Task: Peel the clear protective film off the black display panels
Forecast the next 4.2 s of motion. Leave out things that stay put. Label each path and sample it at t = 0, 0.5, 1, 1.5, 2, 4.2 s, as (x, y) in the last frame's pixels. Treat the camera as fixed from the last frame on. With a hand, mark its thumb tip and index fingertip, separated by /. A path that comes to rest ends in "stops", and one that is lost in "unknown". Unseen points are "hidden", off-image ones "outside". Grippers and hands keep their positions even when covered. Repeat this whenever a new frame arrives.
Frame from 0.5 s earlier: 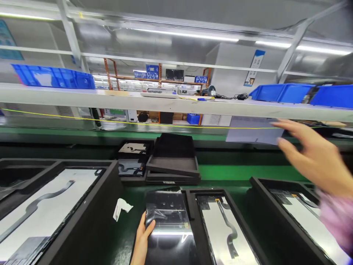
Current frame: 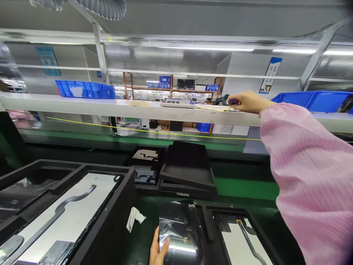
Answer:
black display panel: (186, 246) (180, 234) outside outside outside outside
clear protective film: (184, 241) (181, 232) (185, 245) hidden hidden (168, 255)
yellow sheet of red stickers: (216, 109) (213, 108) (174, 159) (158, 212) (164, 224) hidden
right hand: (232, 104)/(228, 105) (227, 109)/(225, 105) (193, 181)/(188, 178) (157, 252)/(150, 247) (152, 264)/outside unknown

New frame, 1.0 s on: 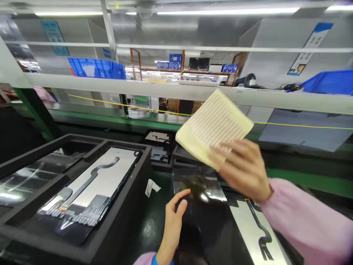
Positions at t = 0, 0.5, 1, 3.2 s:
clear protective film: (203, 210) hidden hidden (195, 213)
yellow sheet of red stickers: (214, 129) (184, 181) (191, 190) hidden
left hand: (185, 198)/(188, 194) (172, 208)/(182, 211) (177, 219)/(184, 210) (170, 199)/(157, 172)
right hand: (220, 156)/(213, 154) (187, 209)/(181, 205) (186, 217)/(180, 219) unknown

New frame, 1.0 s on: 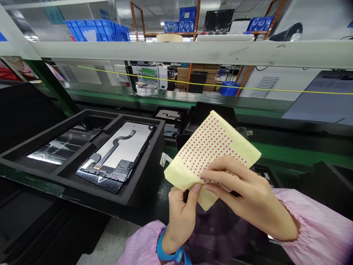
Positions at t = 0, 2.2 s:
black display panel: (221, 230) (215, 184)
left hand: (199, 181)/(203, 175) (190, 166)/(176, 142)

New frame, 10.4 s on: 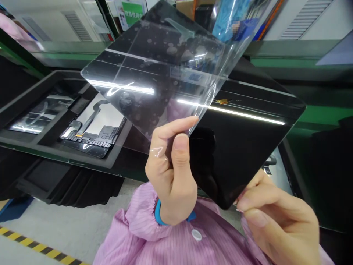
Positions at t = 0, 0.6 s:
black display panel: (234, 129) (227, 130)
right hand: (248, 206)/(242, 213) (230, 199)/(231, 201)

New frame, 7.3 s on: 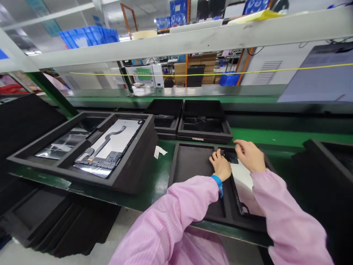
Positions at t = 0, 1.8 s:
black display panel: (245, 184) (218, 191)
left hand: (231, 162)/(226, 155) (211, 198)/(199, 174)
right hand: (231, 146)/(234, 144) (236, 255)/(226, 247)

